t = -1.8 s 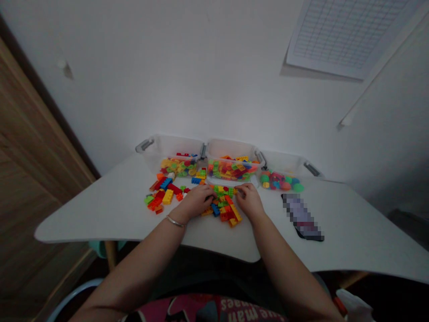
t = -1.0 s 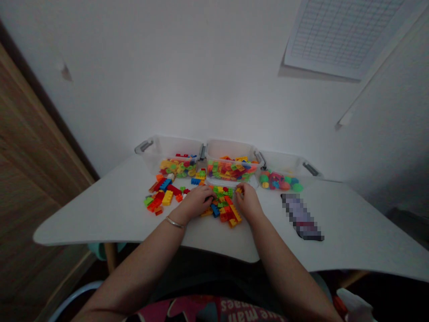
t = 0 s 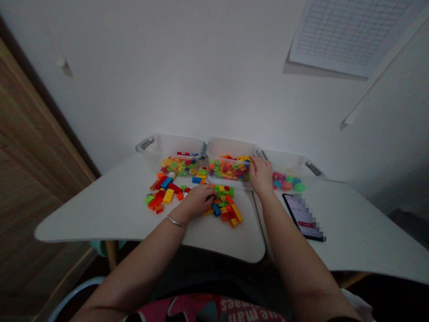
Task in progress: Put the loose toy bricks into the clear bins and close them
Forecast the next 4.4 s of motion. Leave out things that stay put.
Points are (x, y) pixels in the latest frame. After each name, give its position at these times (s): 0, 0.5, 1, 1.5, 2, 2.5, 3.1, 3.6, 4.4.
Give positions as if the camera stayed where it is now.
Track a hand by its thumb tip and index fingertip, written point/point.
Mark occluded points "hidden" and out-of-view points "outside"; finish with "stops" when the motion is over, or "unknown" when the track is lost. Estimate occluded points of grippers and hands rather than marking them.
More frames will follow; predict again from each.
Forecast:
light green brick: (231, 191) (231, 191) (232, 192) (233, 194) (235, 195) (236, 193) (258, 163) (249, 160) hidden
right hand: (251, 165)/(249, 157) (248, 179)/(259, 161) (234, 192)/(226, 188) (234, 198)/(228, 192) (235, 198)/(231, 194) (239, 196)/(233, 195) (256, 163)/(253, 159) (248, 165)/(247, 159) (233, 193)/(226, 189)

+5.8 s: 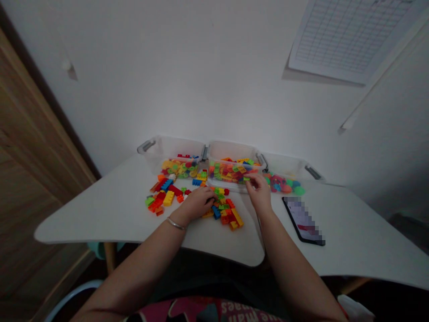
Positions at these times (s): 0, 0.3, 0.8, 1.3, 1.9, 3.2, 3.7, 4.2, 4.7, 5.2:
small lime green brick: (247, 178) (265, 163) (256, 160) hidden hidden hidden hidden hidden hidden hidden
small red brick: (227, 191) (227, 191) (227, 191) (227, 191) (227, 191) (240, 195) (242, 199) (256, 167) (256, 163) (256, 163)
right hand: (248, 181)/(244, 178) (265, 165)/(262, 160) (257, 165)/(253, 160) (246, 175)/(251, 161) (235, 198)/(226, 189) (242, 198)/(239, 191) (239, 200)/(237, 197) (259, 170)/(258, 169) (259, 165)/(257, 163) (259, 170)/(261, 161)

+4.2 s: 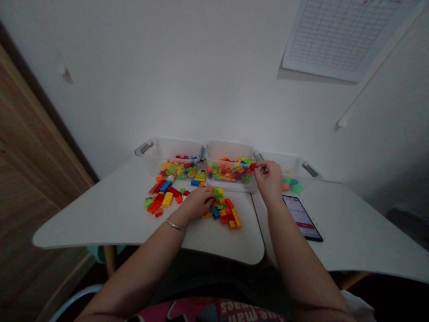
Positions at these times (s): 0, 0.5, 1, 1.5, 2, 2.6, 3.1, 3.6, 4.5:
bunch of multicolored toy bricks: (163, 197) (163, 197) (163, 197) (163, 197) (163, 197) (167, 195) (174, 200) (181, 200) (192, 202)
left hand: (213, 199)/(216, 202) (212, 200)/(216, 201) (213, 199)/(216, 201) (213, 196)/(217, 195) (213, 192)/(218, 192) (174, 181)/(168, 177) (180, 186)/(173, 179) unknown
right hand: (256, 169)/(255, 168) (256, 164)/(254, 162) (256, 169)/(258, 160) (219, 215)/(220, 197) (228, 205)/(224, 200) (229, 207)/(225, 199) (229, 206)/(225, 199) (229, 205)/(225, 199) (226, 208)/(222, 201)

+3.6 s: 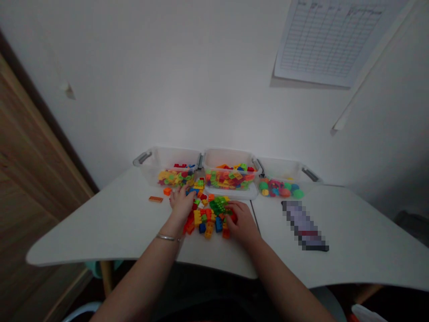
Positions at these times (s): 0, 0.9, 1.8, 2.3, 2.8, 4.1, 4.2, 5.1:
bunch of multicolored toy bricks: (179, 210) (190, 212) (196, 206) (190, 199) (186, 199) stops
lime green brick: hidden hidden hidden hidden hidden (232, 202) (232, 202) (240, 180)
right hand: (227, 215)/(223, 208) (224, 218)/(220, 211) (230, 212)/(226, 207) (235, 208)/(231, 204) (235, 208)/(230, 200) (228, 205)/(227, 201) (229, 206)/(227, 202) (239, 184)/(238, 178)

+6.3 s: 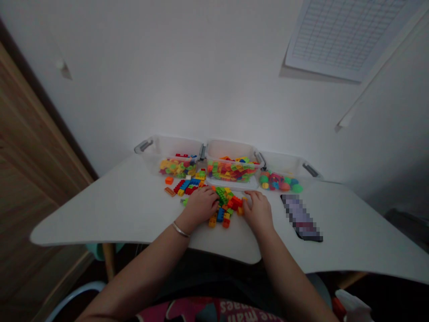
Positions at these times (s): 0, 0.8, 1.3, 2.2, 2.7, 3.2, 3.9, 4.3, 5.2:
yellow brick: (241, 210) (241, 208) (242, 206) hidden hidden (245, 189) (246, 163) hidden hidden
right hand: (245, 200)/(243, 193) (243, 199)/(244, 193) (240, 210)/(238, 205) (243, 206)/(240, 205) (243, 207)/(236, 204) (247, 193)/(243, 186) (244, 167)/(240, 160) (247, 175)/(247, 161) (242, 203)/(244, 201)

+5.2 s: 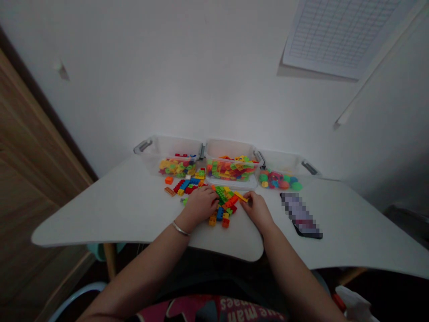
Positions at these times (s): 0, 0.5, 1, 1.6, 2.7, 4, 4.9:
long yellow brick: (241, 197) (258, 175) (252, 158) (248, 158) stops
orange brick: (231, 201) (231, 201) (231, 201) (231, 201) (235, 198) (260, 170) (251, 160)
right hand: (242, 201)/(243, 199) (260, 180)/(266, 180) (253, 165)/(254, 158) (245, 177)/(254, 159) (237, 198)/(233, 192) (262, 175)/(260, 175) (245, 178)/(250, 159)

